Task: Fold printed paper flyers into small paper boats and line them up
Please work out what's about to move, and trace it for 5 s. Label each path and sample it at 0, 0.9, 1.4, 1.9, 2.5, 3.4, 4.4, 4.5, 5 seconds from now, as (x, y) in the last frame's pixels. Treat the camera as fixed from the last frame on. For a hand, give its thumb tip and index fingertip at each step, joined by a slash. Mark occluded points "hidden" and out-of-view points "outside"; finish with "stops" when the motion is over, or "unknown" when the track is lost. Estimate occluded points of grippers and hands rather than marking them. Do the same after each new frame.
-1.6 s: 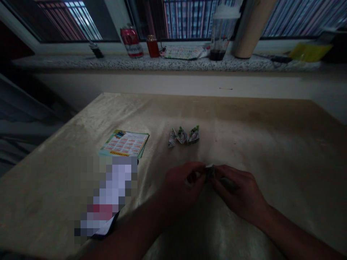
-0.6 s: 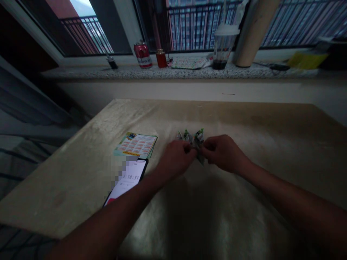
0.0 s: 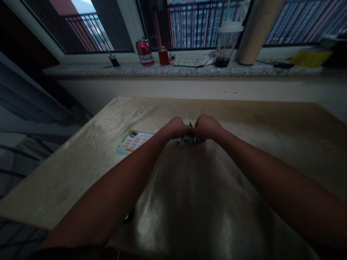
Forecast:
small folded paper boat: (191, 131) (191, 131) (190, 133) (187, 137) stops
printed paper flyer: (134, 142) (134, 142) (134, 142) (134, 142) (144, 143) (164, 146) (220, 182) (218, 182) (215, 184)
left hand: (190, 133)/(186, 136) (189, 135)/(185, 137) (189, 134)/(185, 130) (182, 130)/(179, 133) (138, 144)/(141, 141) (136, 141)/(142, 133) (204, 184)/(210, 175) (200, 183)/(206, 174) (202, 183)/(205, 176)
right hand: (193, 130)/(195, 126) (192, 130)/(196, 127) (190, 132)/(193, 127) (203, 130)/(207, 133) (156, 149)/(155, 148) (171, 149)/(177, 152) (224, 188)/(218, 185) (222, 189)/(217, 186) (217, 194)/(211, 192)

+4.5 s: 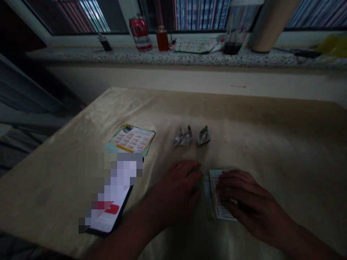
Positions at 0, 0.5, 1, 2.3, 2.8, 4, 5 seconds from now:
printed paper flyer: (220, 194) (212, 194) stops
left hand: (199, 192)/(205, 181) (201, 192)/(204, 182) (200, 191)/(201, 184) (201, 191)/(200, 186) (200, 189)/(200, 187) (200, 190)/(200, 187) (208, 196)/(209, 191)
right hand: (225, 201)/(218, 198) (218, 207)/(210, 204) (217, 207)/(210, 205) (216, 206)/(210, 206) (216, 207)/(211, 206) (216, 206)/(210, 206) (219, 208)/(207, 201)

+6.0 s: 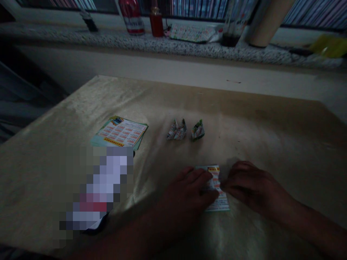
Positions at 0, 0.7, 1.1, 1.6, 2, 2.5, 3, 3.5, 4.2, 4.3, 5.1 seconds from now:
printed paper flyer: (214, 188) (213, 188) (213, 188) (216, 188) (221, 180) (213, 176) (221, 178) (221, 177) (234, 201) (234, 195) (223, 189)
left hand: (210, 203)/(220, 196) (207, 203)/(220, 196) (205, 202)/(220, 196) (215, 213)/(217, 201) (201, 185)/(212, 188) (207, 177)/(200, 189) (214, 184)/(217, 186) (207, 178)/(207, 185) (219, 206)/(224, 198) (218, 199)/(222, 195) (216, 184)/(214, 176)
right hand: (225, 188)/(225, 190) (220, 160)/(222, 163) (225, 186)/(216, 173) (231, 209)/(217, 170) (231, 181)/(224, 176) (230, 188)/(225, 188) (231, 185)/(230, 185) (237, 167)/(240, 159) (231, 184)/(232, 178) (231, 183)/(233, 181) (232, 181)/(232, 181)

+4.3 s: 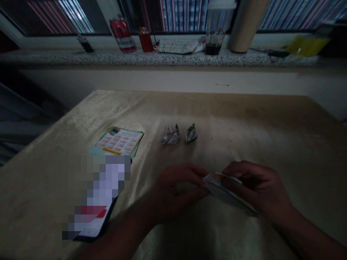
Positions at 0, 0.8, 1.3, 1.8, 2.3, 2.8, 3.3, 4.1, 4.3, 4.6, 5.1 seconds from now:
printed paper flyer: (223, 191) (214, 187) (213, 186) (213, 189) (215, 195) (214, 197) (214, 195) (212, 196) (216, 193) (217, 191) (222, 180)
left hand: (208, 197)/(212, 193) (208, 183)/(206, 176) (209, 182)/(211, 183) (210, 182)/(210, 180) (212, 184)/(212, 183) (208, 182)/(206, 187) (211, 184)/(210, 186) (213, 185)/(212, 190) (214, 187)/(213, 191) (213, 186)/(214, 190) (210, 182)/(210, 189)
right hand: (222, 181)/(223, 179) (222, 179)/(221, 179) (217, 179)/(217, 180) (217, 180)/(216, 183) (220, 182)/(220, 183) (217, 183)/(216, 185) (220, 182)/(218, 185) (216, 185)/(213, 185) (220, 180)/(218, 184) (224, 177)/(222, 181) (230, 168)/(227, 172)

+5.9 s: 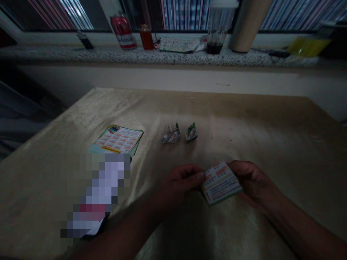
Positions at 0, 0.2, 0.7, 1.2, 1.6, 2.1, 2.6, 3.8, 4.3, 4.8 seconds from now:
printed paper flyer: (221, 183) (216, 185) (208, 170) (208, 177) (206, 180) (207, 177) (206, 176) (206, 175) (205, 175) (205, 177)
left hand: (209, 176)/(206, 181) (206, 176)/(199, 184) (204, 196)/(211, 187) (204, 200)/(205, 205) (201, 198)/(203, 198) (197, 182)/(196, 186) (198, 181)/(195, 184) (196, 186)/(200, 184) (195, 188)/(199, 183) (184, 188)/(199, 182)
right hand: (240, 187)/(223, 177) (227, 185)/(217, 165) (217, 175)/(218, 177) (218, 185)/(211, 181) (216, 187)/(210, 184) (217, 187)/(211, 186) (213, 186)/(209, 185) (211, 188)/(199, 178) (203, 187)/(200, 179) (212, 188)/(201, 180)

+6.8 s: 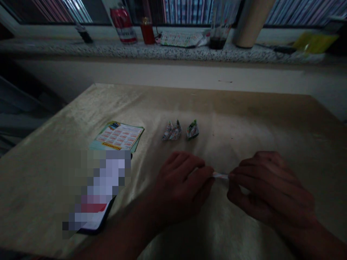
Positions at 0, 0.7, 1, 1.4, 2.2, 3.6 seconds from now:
printed paper flyer: (220, 176) (215, 186) (213, 190) (212, 173) (210, 171) (209, 172)
left hand: (206, 178)/(210, 175) (204, 177)/(209, 180) (204, 173)/(209, 164) (212, 193)/(213, 192) (205, 186)/(208, 184) (202, 179)/(199, 181)
right hand: (228, 177)/(231, 183) (232, 168)/(226, 158) (218, 177)/(217, 181) (218, 170)/(216, 174) (220, 184)/(221, 186) (215, 187)/(203, 176)

